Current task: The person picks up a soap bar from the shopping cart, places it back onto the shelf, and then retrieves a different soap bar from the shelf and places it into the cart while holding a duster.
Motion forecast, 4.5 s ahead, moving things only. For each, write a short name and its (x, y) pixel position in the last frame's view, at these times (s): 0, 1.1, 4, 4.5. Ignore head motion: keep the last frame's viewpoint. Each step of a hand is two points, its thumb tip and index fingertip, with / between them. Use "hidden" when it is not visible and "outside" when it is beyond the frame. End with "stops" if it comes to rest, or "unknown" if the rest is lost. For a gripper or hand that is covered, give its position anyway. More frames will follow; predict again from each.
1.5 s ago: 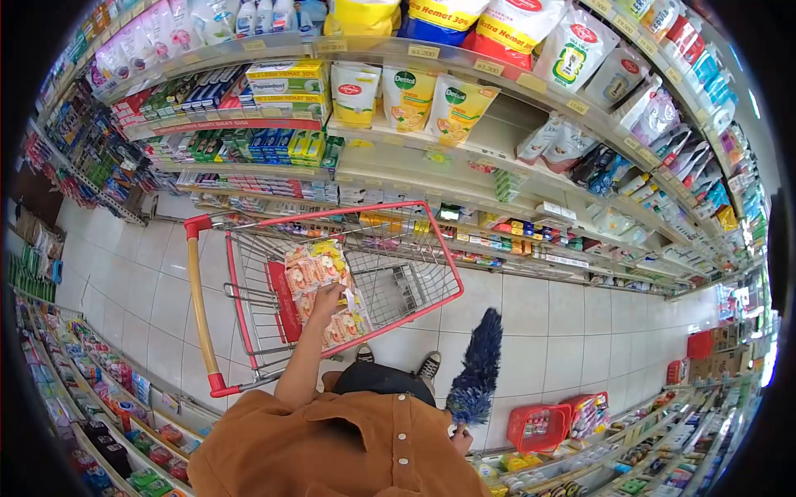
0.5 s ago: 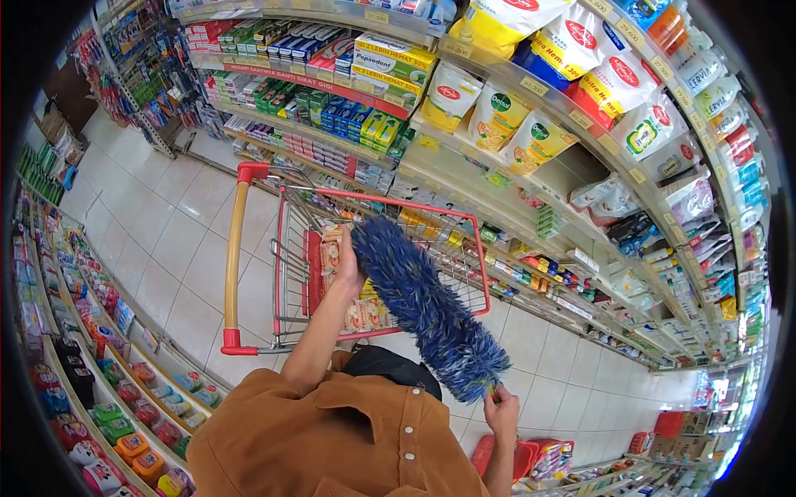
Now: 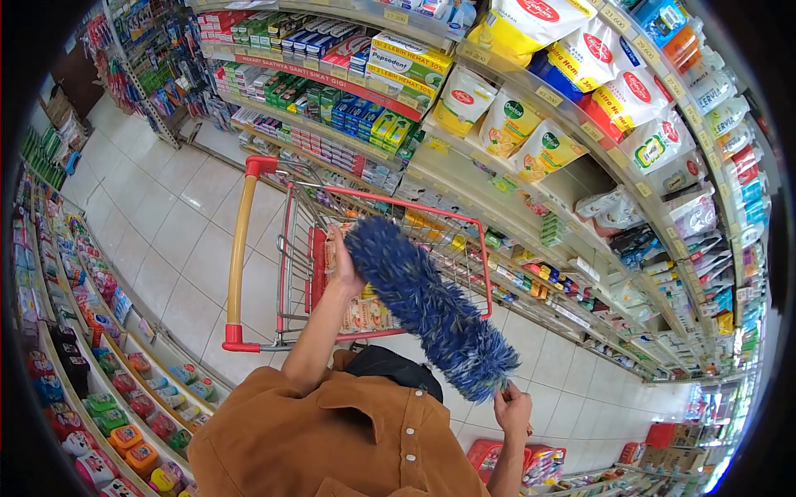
blue feather duster: (430, 311) (436, 303) (520, 300) (523, 311)
left hand: (332, 224)/(380, 227) (325, 226)/(379, 225) (495, 261)/(500, 257) (482, 258)/(494, 256)
right hand: (496, 388)/(503, 387) (493, 389)/(500, 384) (559, 366)/(557, 362) (576, 361)/(578, 359)

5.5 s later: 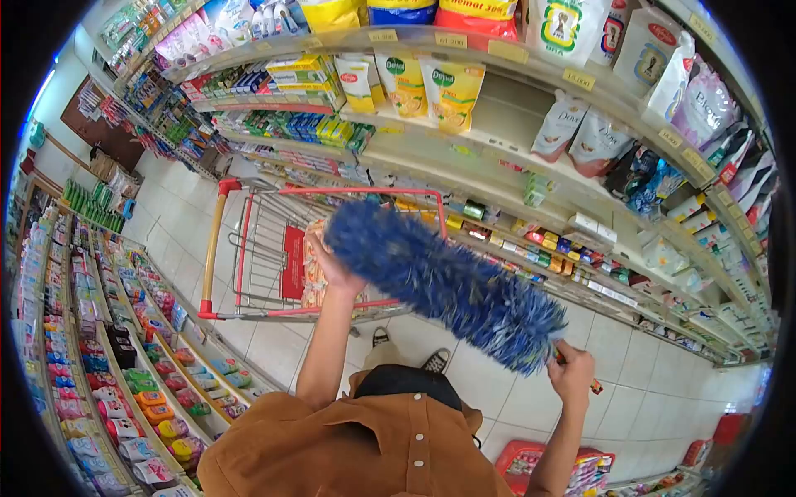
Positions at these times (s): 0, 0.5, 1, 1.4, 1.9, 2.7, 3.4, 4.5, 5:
blue feather duster: (445, 286) (467, 284) (540, 306) (514, 373) (466, 408) (435, 422) (429, 418) (454, 404) (481, 374)
peach-and-white wrapped soap bar: hidden (377, 258) (411, 247) (413, 181) hidden hidden hidden hidden hidden
left hand: (305, 234)/(360, 212) (324, 241)/(381, 228) (408, 230)/(419, 231) (422, 181)/(415, 174) (416, 143)/(407, 138) (419, 126)/(417, 117) (429, 126)/(430, 117) (357, 224)/(349, 210) (346, 240)/(335, 228)
right hand: (546, 355)/(554, 346) (550, 371)/(562, 363) (546, 407)/(551, 406) (485, 437)/(480, 442) (429, 446)/(420, 454) (388, 460)/(386, 466) (393, 454)/(384, 462) (418, 442)/(413, 452) (451, 425)/(446, 435)

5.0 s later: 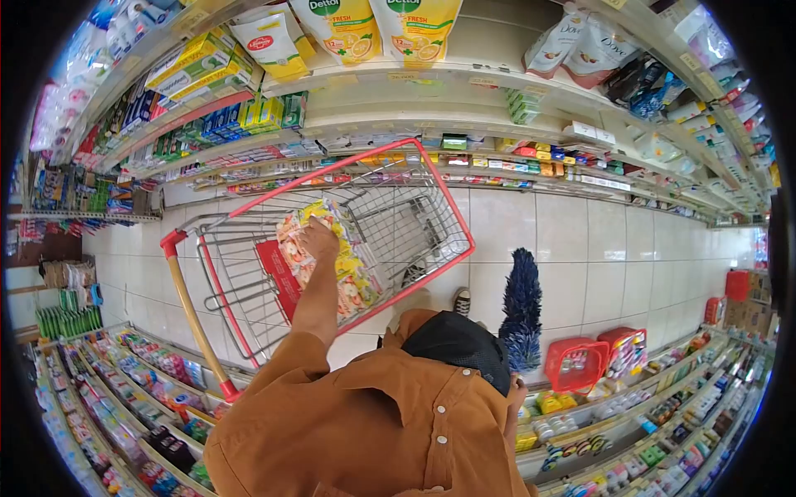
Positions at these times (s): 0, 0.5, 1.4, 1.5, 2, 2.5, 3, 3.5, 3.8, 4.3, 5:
blue feather duster: (521, 311) (539, 269) (409, 352) (391, 369) (372, 388) (378, 365) (441, 340) (514, 282) (519, 279) (510, 268) (494, 255)
peach-and-white wrapped soap bar: (305, 225) (356, 234) (293, 331) (275, 338) (279, 348) (284, 358) (291, 334) (390, 278) (417, 283) (400, 287) (373, 292)
left hand: (327, 230)/(310, 222) (363, 248)/(361, 234) (243, 361)/(290, 326) (231, 375)/(275, 338) (216, 400)/(246, 371) (226, 395)/(259, 361) (258, 380)/(301, 329) (371, 299)/(378, 278) (406, 273)/(426, 256) (364, 275)/(400, 240) (321, 345)/(364, 269)
right hand: (514, 373)/(511, 381) (557, 351)/(556, 349) (517, 416)/(528, 407) (504, 430)/(515, 424) (481, 451)/(490, 444) (488, 430)/(497, 417) (555, 391)/(564, 379) (589, 351)/(595, 342) (599, 337)/(604, 332) (614, 304)/(619, 293) (610, 282)/(614, 269)

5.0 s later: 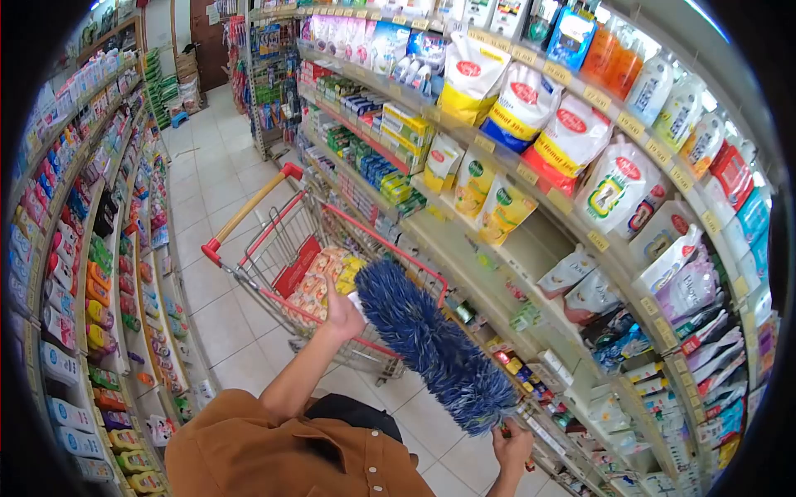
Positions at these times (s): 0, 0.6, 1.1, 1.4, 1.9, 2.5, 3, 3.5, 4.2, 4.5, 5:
blue feather duster: (433, 347) (432, 348) (438, 418) (385, 441) (324, 435) (339, 433) (338, 434) (346, 425) (347, 428) (348, 427) (356, 427)
peach-and-white wrapped soap bar: (356, 302) (364, 304) (407, 282) (446, 249) (457, 227) hidden hidden hidden hidden hidden hidden
left hand: (322, 271)/(376, 273) (329, 277)/(375, 283) (406, 275)/(415, 281) (445, 248)/(447, 247) (456, 223)/(456, 218) (459, 222)/(466, 210) (446, 229)/(453, 216) (437, 213)/(441, 208) (441, 209)/(445, 202) stops
right hand: (493, 429)/(502, 423) (478, 436)/(485, 431) (391, 480)/(391, 485) (323, 471)/(319, 472) (273, 453)/(265, 454) (288, 451)/(280, 450) (287, 451)/(280, 457) (302, 445)/(293, 447) (302, 447)/(292, 450) (303, 445)/(293, 448) (308, 451)/(298, 452)

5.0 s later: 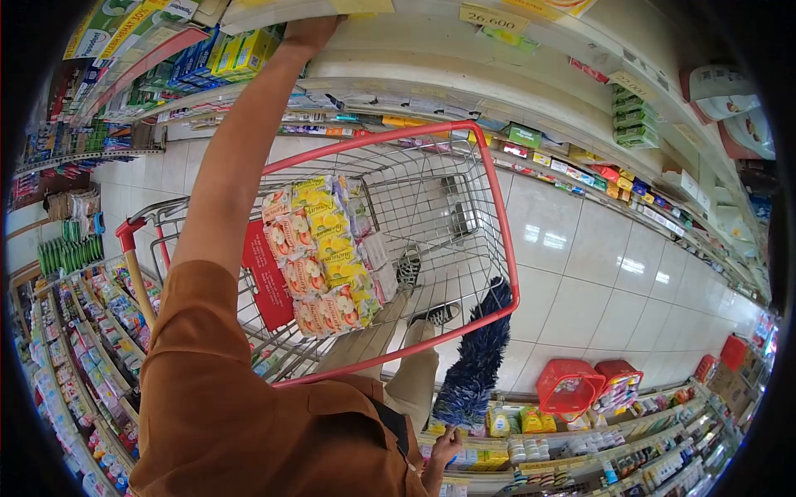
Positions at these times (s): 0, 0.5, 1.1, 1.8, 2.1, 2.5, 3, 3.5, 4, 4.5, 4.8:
blue feather duster: (476, 355) (472, 353) (473, 350) (474, 356) (472, 357) (471, 350) (474, 350) (487, 351) (504, 360) (510, 362) (527, 355)
yellow wrapped soap bar: hidden hidden hidden (353, 14) (347, 19) hidden hidden hidden hidden (339, 34) (339, 34)
left hand: (341, 6)/outside (333, 9)/outside (337, 5)/outside (337, 14)/outside (329, 12)/outside (344, 13)/outside (344, 9)/outside (317, 61)/(304, 36) (307, 257)/(301, 241) (347, 325)/(336, 291) (347, 322)/(333, 295)
right hand: (450, 426)/(444, 432) (447, 425)/(443, 429) (448, 422)/(445, 426) (449, 427)/(442, 432) (446, 427)/(440, 431) (447, 424)/(440, 427) (451, 423)/(444, 427) (463, 420)/(455, 424) (473, 418)/(466, 420) (490, 416)/(483, 418) (511, 415)/(505, 417)

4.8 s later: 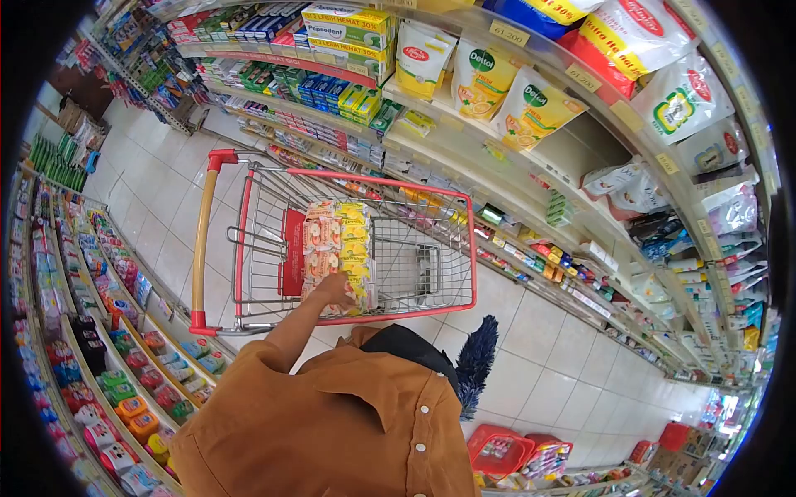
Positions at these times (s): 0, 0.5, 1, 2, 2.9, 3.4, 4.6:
blue feather duster: (475, 365) (515, 324) (475, 358) (505, 359) (492, 365) (500, 355) (501, 359)
peach-and-white wrapped soap bar: (332, 296) (400, 272) (407, 291) (423, 336) (424, 325) (425, 319) (401, 320)
left hand: (352, 303)/(347, 282) (373, 269)/(398, 260) (380, 305)/(435, 288) (366, 338)/(431, 308) (347, 348)/(428, 317) (415, 323)/(420, 309) (410, 312)/(436, 306)
right hand: (461, 414)/(454, 420) (502, 413)/(498, 412) (530, 431)/(534, 426) (551, 438)/(558, 431) (552, 434)/(558, 427) (540, 429)/(545, 424) (565, 425)/(572, 418)

